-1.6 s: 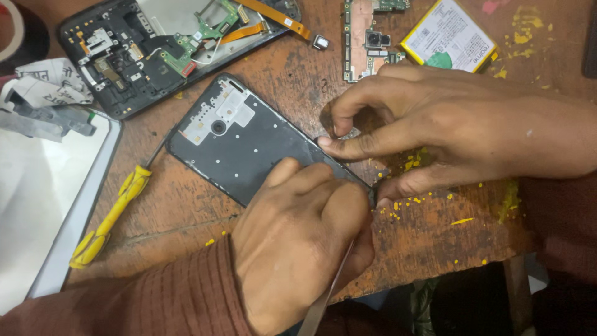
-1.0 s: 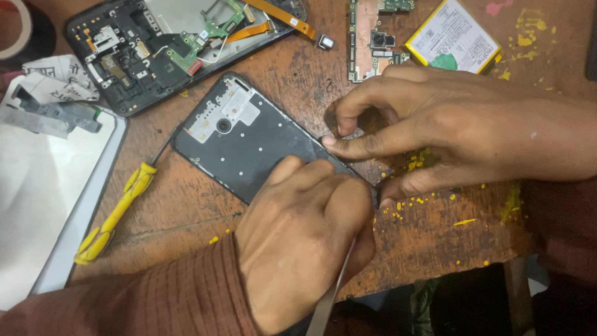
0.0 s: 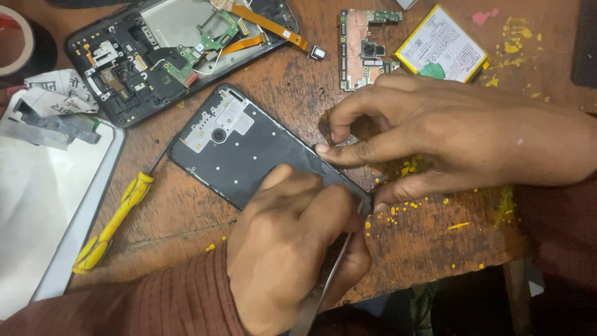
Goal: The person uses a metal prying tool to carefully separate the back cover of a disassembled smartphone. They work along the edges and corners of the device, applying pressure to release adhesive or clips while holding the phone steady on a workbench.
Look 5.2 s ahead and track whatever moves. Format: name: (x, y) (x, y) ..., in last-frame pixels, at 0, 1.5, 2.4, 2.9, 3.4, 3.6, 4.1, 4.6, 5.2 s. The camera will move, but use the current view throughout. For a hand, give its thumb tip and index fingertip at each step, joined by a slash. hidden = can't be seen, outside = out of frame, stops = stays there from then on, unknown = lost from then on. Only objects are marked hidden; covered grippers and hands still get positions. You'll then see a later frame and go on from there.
left hand: (351, 242)/(349, 231) (345, 251)/(340, 239) (347, 255)/(345, 242) (345, 255)/(342, 241) (348, 255)/(347, 238) (350, 260)/(349, 238) (355, 259)/(347, 240) (353, 265)/(346, 248) (349, 257)/(344, 238)

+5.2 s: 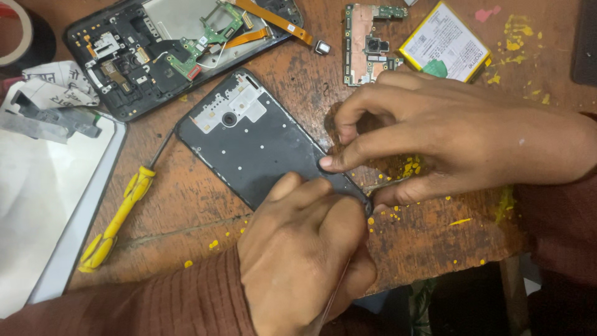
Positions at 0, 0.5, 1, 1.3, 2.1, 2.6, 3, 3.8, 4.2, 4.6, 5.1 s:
metal tweezers: (344, 269) (336, 264) (323, 259) (328, 263) (326, 274) (332, 275) (334, 271) (334, 262) (328, 267) (334, 267) (336, 269)
left hand: (353, 257)/(349, 238) (348, 252)/(343, 239) (339, 246)/(332, 240) (336, 256)/(330, 248) (345, 275)/(338, 258) (344, 268)/(340, 255) (345, 256)/(342, 240) (349, 251)/(343, 236) (346, 247)/(339, 235) (347, 250)/(343, 234) (345, 253)/(348, 234)
right hand: (389, 211)/(334, 169) (381, 211)/(388, 170) (374, 206)/(381, 187) (376, 211)/(377, 188) (378, 191)/(392, 172) (383, 168)/(377, 157) (392, 214)/(326, 136) (389, 223)/(313, 136) (389, 224)/(316, 150) (393, 220)/(315, 151) (396, 217)/(313, 152)

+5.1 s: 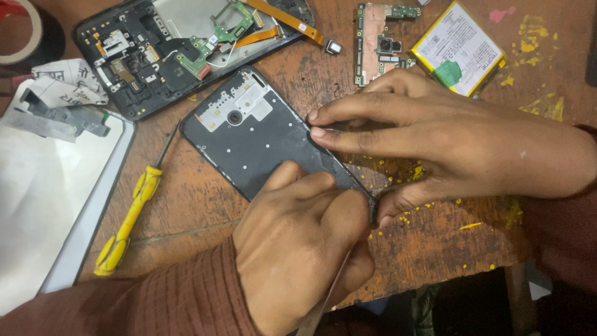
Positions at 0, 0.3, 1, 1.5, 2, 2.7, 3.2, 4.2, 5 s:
metal tweezers: (342, 267) (344, 266) (331, 259) (331, 258) (328, 255) (331, 255) (327, 255) (328, 255) (332, 261)
left hand: (351, 251)/(354, 232) (358, 249)/(359, 231) (353, 231)/(354, 223) (342, 242)/(334, 235) (348, 237)/(337, 224) (350, 245)/(337, 228) (346, 239)/(335, 228) (349, 241)/(339, 224) (349, 251)/(342, 235)
right hand: (402, 216)/(320, 150) (402, 211)/(320, 149) (386, 205)/(370, 188) (407, 189)/(368, 113) (396, 217)/(328, 146) (393, 218)/(327, 149) stops

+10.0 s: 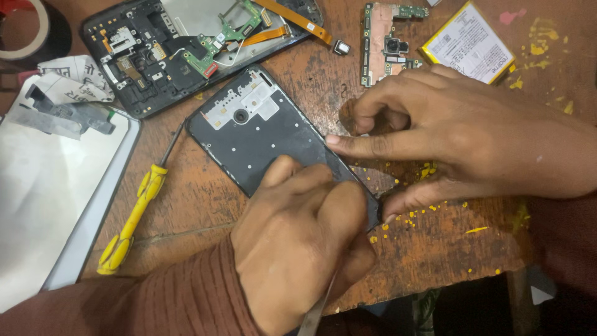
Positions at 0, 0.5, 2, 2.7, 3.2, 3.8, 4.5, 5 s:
black phone panel: (282, 153) (280, 153) (303, 142) (303, 141) (303, 149) (297, 154) (303, 154) (305, 152)
metal tweezers: (340, 262) (336, 260) (369, 222) (373, 218) (379, 227) (378, 228) (378, 231) (379, 224)
left hand: (355, 251)/(348, 231) (359, 246)/(346, 228) (356, 250)/(346, 248) (364, 233)/(346, 255) (374, 261)/(360, 273) (373, 248)/(349, 272) (356, 256)/(338, 252) (364, 258)/(363, 248)
right hand: (400, 220)/(333, 151) (396, 217)/(336, 153) (389, 139)/(398, 127) (426, 152)/(431, 148) (398, 170)/(397, 153) (386, 186)/(406, 163) (407, 181)/(399, 158) (420, 197)/(394, 159)

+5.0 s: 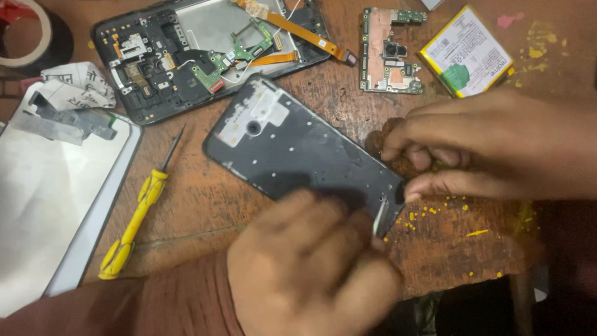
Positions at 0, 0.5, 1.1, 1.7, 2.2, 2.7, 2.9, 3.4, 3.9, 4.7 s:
black phone panel: (303, 159) (297, 167) stops
metal tweezers: (377, 233) (350, 268) (346, 274) stops
left hand: (361, 268)/(360, 258) (363, 253)/(353, 248) (364, 251)/(358, 244) (364, 258)/(358, 252) (361, 253)/(354, 247) (364, 249)/(358, 242) (363, 253)/(356, 247) (364, 259)/(356, 253) (361, 254)/(354, 246) (362, 256)/(353, 252)
right hand: (419, 203)/(393, 164) (409, 245)/(393, 183) (409, 242)/(390, 181) (409, 234)/(393, 183) (410, 238)/(388, 185) (409, 238)/(388, 185) (410, 238)/(388, 184) (409, 229)/(387, 184) (411, 237)/(391, 182) (409, 236)/(381, 182)

